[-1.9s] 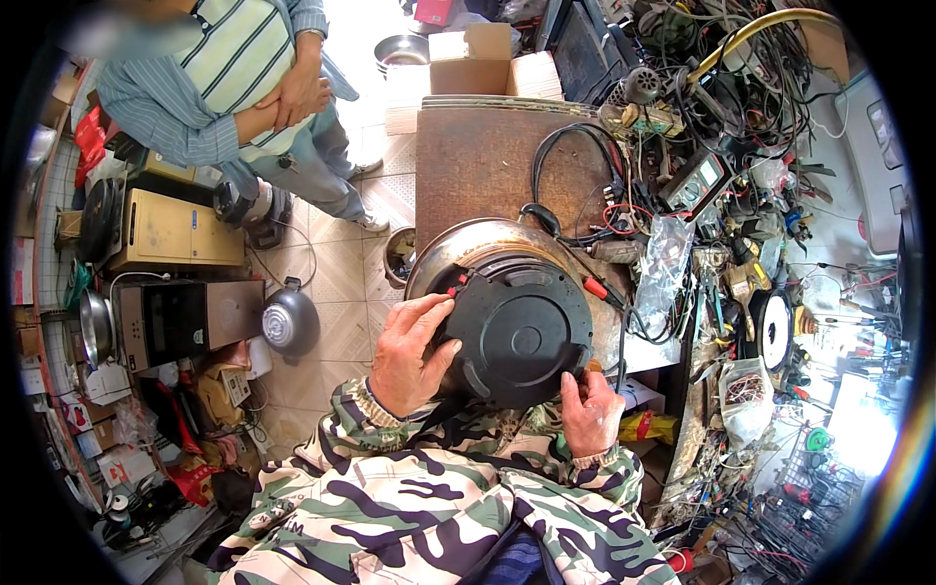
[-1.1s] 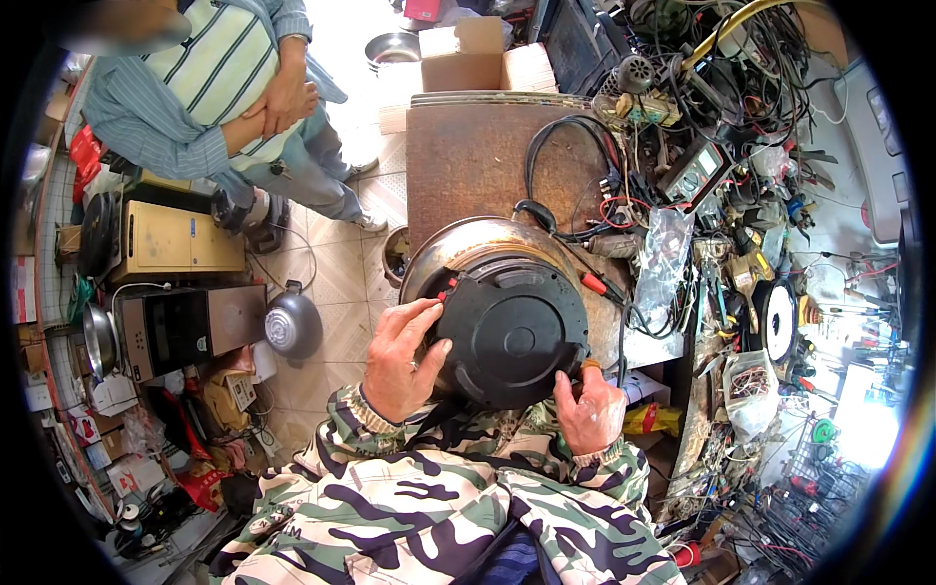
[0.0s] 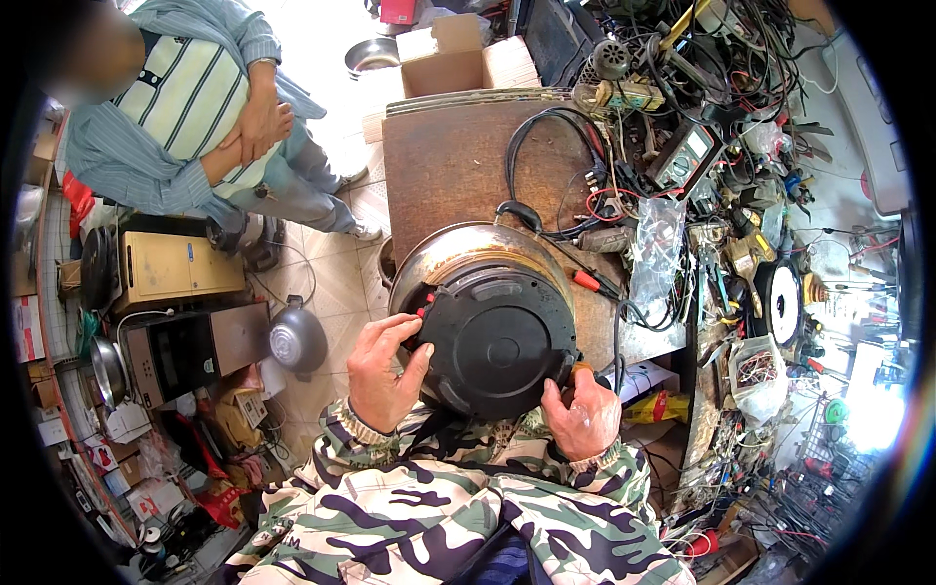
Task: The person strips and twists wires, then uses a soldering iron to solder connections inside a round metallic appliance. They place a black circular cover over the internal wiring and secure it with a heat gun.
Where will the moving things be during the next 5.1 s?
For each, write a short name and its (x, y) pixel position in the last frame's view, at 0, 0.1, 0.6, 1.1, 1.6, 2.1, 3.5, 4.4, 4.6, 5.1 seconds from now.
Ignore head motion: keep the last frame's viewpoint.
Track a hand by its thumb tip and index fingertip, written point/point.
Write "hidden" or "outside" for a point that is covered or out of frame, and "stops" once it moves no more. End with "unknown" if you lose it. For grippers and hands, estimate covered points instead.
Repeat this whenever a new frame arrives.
left hand: (425, 347)/(417, 322) (425, 346)/(417, 322) (424, 342)/(414, 319) (419, 333)/(413, 309) (405, 333)/(400, 311) (396, 335)/(392, 311) (417, 342)/(409, 325) (416, 326)/(410, 310) (417, 330)/(409, 314) (413, 333)/(407, 316)
right hand: (547, 385)/(571, 390) (546, 386)/(571, 391) (549, 381)/(570, 383) (543, 381)/(566, 386) (531, 384)/(557, 391) (525, 385)/(551, 391) (569, 160)/(565, 153) (544, 400)/(546, 392) (540, 400)/(545, 392) (542, 415)/(539, 393)

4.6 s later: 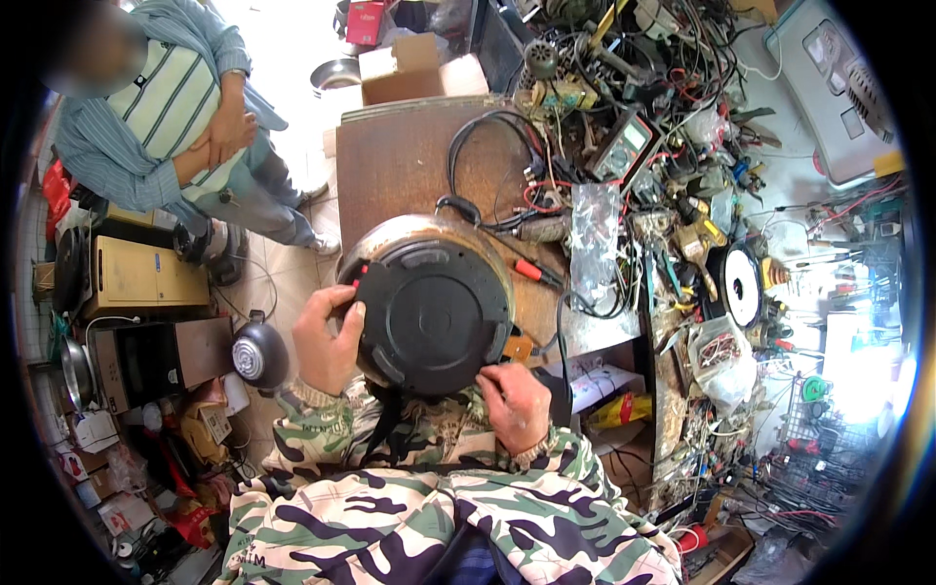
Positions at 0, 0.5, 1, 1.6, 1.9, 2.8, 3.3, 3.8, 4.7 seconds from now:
left hand: (356, 308)/(349, 293) (353, 312)/(347, 295) (351, 320)/(344, 302) (356, 333)/(347, 313) (361, 323)/(353, 305) (358, 308)/(357, 287) (364, 308)/(361, 289) (359, 308)/(358, 288) (337, 303)/(340, 295)
right hand: (481, 380)/(485, 372) (486, 399)/(478, 372) (510, 383)/(504, 364) (475, 155)/(475, 148) (487, 152)/(492, 150) (445, 302)/(444, 290) (402, 267)/(397, 259) (398, 263)/(397, 253) (502, 267)/(509, 248)

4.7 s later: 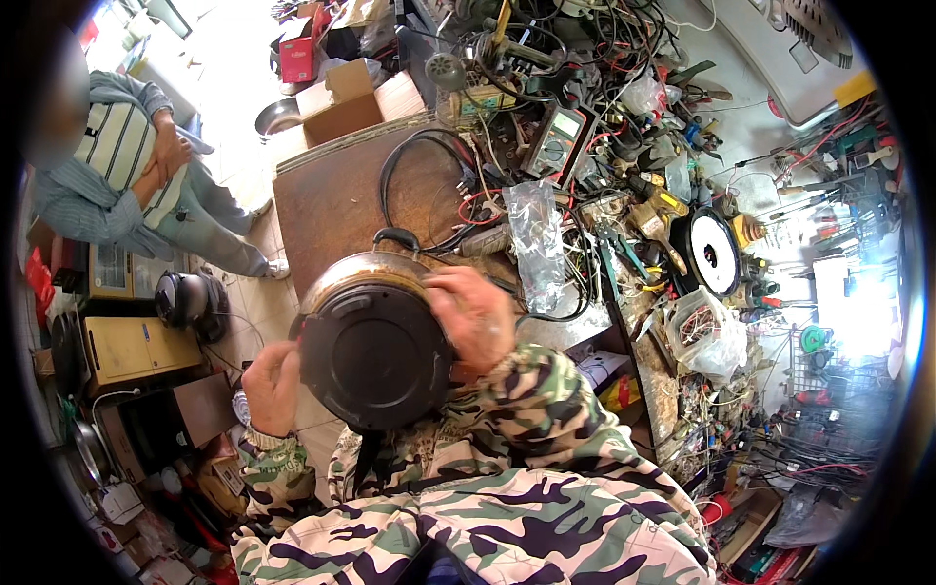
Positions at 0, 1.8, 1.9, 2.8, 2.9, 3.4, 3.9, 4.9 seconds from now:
worn brown power tool: (487, 241) (656, 304) (650, 321) (508, 426) (498, 430) (489, 433) (451, 436) (450, 441)
left hand: (292, 355)/(294, 347) (302, 344)/(305, 341) (302, 345)/(304, 341) (415, 418)/(394, 386) (429, 416)/(408, 382) (432, 409)/(412, 376) stops
right hand: (435, 295)/(439, 274) (654, 358)/(691, 321) (651, 368)/(693, 330) (549, 457)/(553, 410) (541, 458)/(541, 411) (533, 455)/(525, 412) (525, 459)/(499, 408) (532, 463)/(503, 412)

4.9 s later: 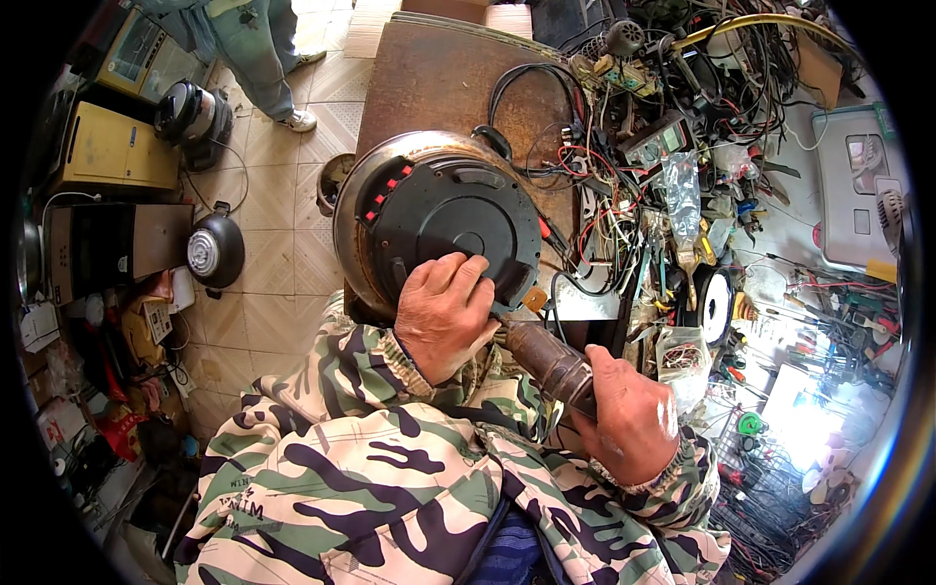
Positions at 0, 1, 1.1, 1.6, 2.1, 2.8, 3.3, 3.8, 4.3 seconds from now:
worn brown power tool: (551, 363) (551, 359) (549, 358) (549, 358) (553, 357) (553, 356) (549, 358) (561, 364) (600, 247)
right hand: (582, 410)/(591, 350) (586, 404)/(594, 335) (584, 407)/(588, 339) (588, 407)/(585, 344) (592, 402)/(601, 348) (598, 406)/(595, 344) (595, 406)/(593, 346) (595, 406)/(603, 355) (597, 269)/(601, 264)

